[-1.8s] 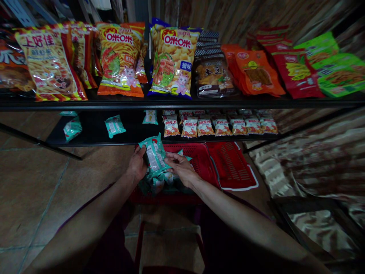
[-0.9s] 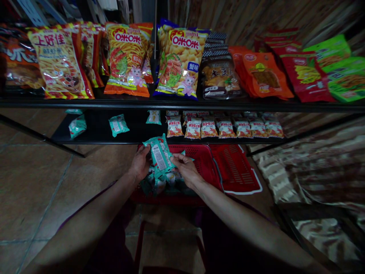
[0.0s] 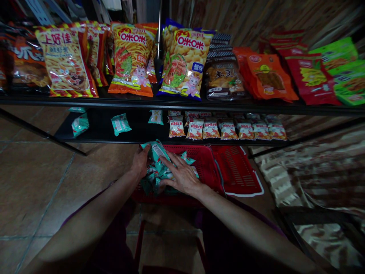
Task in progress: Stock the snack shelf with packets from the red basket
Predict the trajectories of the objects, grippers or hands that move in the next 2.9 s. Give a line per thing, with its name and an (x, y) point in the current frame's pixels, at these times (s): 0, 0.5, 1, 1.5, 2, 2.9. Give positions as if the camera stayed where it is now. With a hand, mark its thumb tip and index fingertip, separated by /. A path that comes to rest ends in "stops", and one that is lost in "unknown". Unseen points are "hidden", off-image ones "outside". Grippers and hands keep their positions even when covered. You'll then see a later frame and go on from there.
teal and white snack packet: (158, 155) (169, 147) (165, 151) (162, 152) (163, 154) (158, 152)
right hand: (162, 181)/(160, 157) (174, 156)/(174, 147) (174, 154)/(171, 157) (165, 165)/(173, 166) (164, 170)/(173, 170) (171, 160)/(175, 165)

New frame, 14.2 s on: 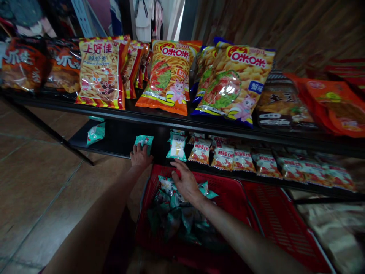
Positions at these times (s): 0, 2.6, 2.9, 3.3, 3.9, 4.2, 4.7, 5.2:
teal and white snack packet: (143, 145) (140, 167) (149, 181) (147, 182) (133, 182) (131, 185) (131, 169) (131, 173)
left hand: (151, 155)/(147, 146) (133, 167)/(140, 165) (139, 183)/(146, 181) (143, 185)/(146, 182) (125, 184)/(130, 179) (125, 176)/(129, 176) (123, 164)/(126, 164) unknown
right hand: (174, 172)/(169, 163) (153, 178)/(148, 181) (151, 187)/(156, 184) (151, 189)/(159, 179) (138, 166)/(137, 169) (134, 167)/(135, 170) (132, 173)/(137, 170) (130, 180)/(135, 174)

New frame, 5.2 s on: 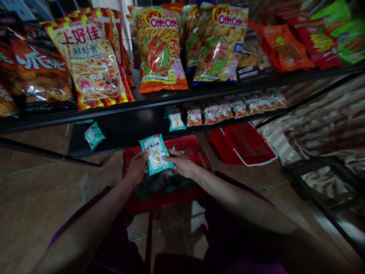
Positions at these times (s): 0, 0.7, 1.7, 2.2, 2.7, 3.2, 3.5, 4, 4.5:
teal and white snack packet: (156, 154) (164, 144) (159, 150) (160, 153) (164, 156) (161, 153) (158, 152) (158, 152) (162, 148)
right hand: (162, 158)/(161, 153) (167, 148)/(168, 144) (157, 174)/(146, 170) (169, 145)/(169, 146) (168, 147)/(168, 148) (167, 151)/(168, 148) (167, 156)/(166, 149) (168, 157)/(162, 147) (167, 152)/(163, 147)

